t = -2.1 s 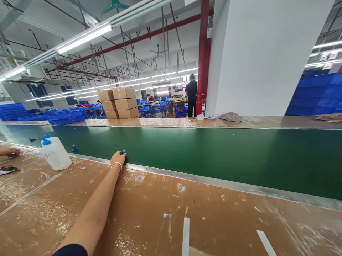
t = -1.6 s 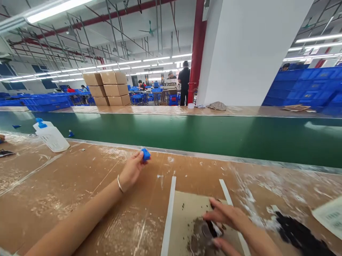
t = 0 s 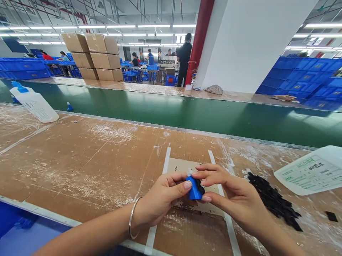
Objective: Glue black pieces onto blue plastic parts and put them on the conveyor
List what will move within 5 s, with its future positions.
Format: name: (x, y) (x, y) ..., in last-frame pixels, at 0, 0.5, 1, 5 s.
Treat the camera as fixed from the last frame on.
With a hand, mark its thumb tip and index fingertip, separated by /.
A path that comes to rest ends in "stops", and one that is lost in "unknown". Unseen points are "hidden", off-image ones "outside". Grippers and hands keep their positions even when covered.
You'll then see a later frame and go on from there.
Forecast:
blue plastic part: (193, 188) (191, 187) (184, 181) hidden
left hand: (195, 184)/(201, 181) (191, 181)/(201, 179) (187, 181)/(192, 173) (82, 165)/(84, 160)
right hand: (203, 196)/(204, 189) (200, 194)/(196, 189) (201, 209)/(192, 190) (237, 158)/(231, 155)

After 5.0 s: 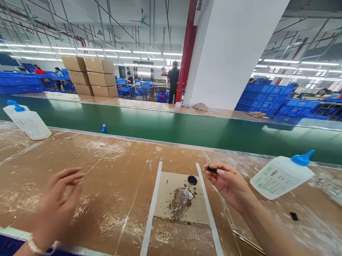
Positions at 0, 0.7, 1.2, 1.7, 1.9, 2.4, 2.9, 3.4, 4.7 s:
blue plastic part: (104, 129) (104, 129) (130, 120) (149, 134) (165, 145) (162, 171) (168, 179) (183, 200) (179, 190)
small black piece: (213, 170) hidden hidden (214, 179) (204, 176) (185, 193) (191, 187) (187, 192) (190, 188)
left hand: (84, 182)/(86, 177) (118, 133)/(114, 131) (117, 126)/(114, 125) unknown
right hand: (215, 170)/(211, 168) (210, 176)/(206, 177) unknown

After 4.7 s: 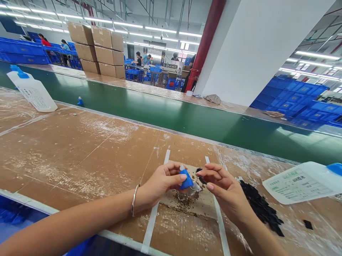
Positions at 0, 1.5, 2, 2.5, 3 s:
blue plastic part: (185, 179) (188, 186) (186, 181) (184, 183) (190, 194)
small black piece: (202, 179) (193, 187) (190, 186) (186, 186) hidden
left hand: (188, 176)/(187, 170) (191, 182)/(193, 173) (192, 187)/(193, 169) (193, 194)/(193, 167) (192, 205)/(204, 175)
right hand: (206, 182)/(206, 167) (198, 191)/(192, 189) (198, 197)/(189, 189) (204, 204)/(196, 182) (195, 199)/(192, 185)

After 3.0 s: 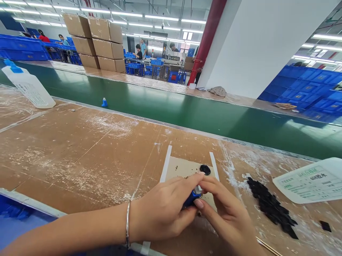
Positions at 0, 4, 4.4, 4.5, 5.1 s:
blue plastic part: (104, 103) (104, 103) (152, 92) (157, 90) (178, 165)
left hand: (194, 208)/(208, 176) (137, 112)/(134, 107) (147, 107)/(145, 107) (150, 109)/(148, 109) (176, 160)/(175, 157)

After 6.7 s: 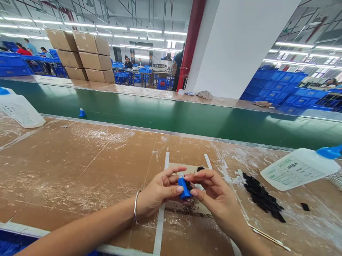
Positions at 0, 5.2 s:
blue plastic part: (184, 188) outside
left hand: (186, 189)/(188, 170) outside
right hand: (193, 188)/(195, 178) (222, 182)/(220, 178)

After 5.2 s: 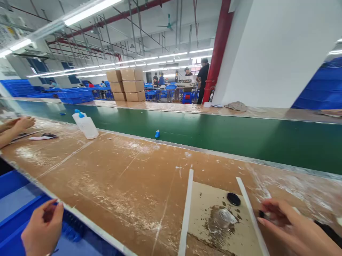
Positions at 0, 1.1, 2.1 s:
blue plastic part: (157, 134) (167, 131) outside
small black piece: (261, 214) (221, 214) outside
left hand: (60, 201)/(57, 201) (168, 130)/(166, 129) outside/(212, 253)
right hand: (260, 213)/(259, 208) (232, 222)/(221, 206) outside

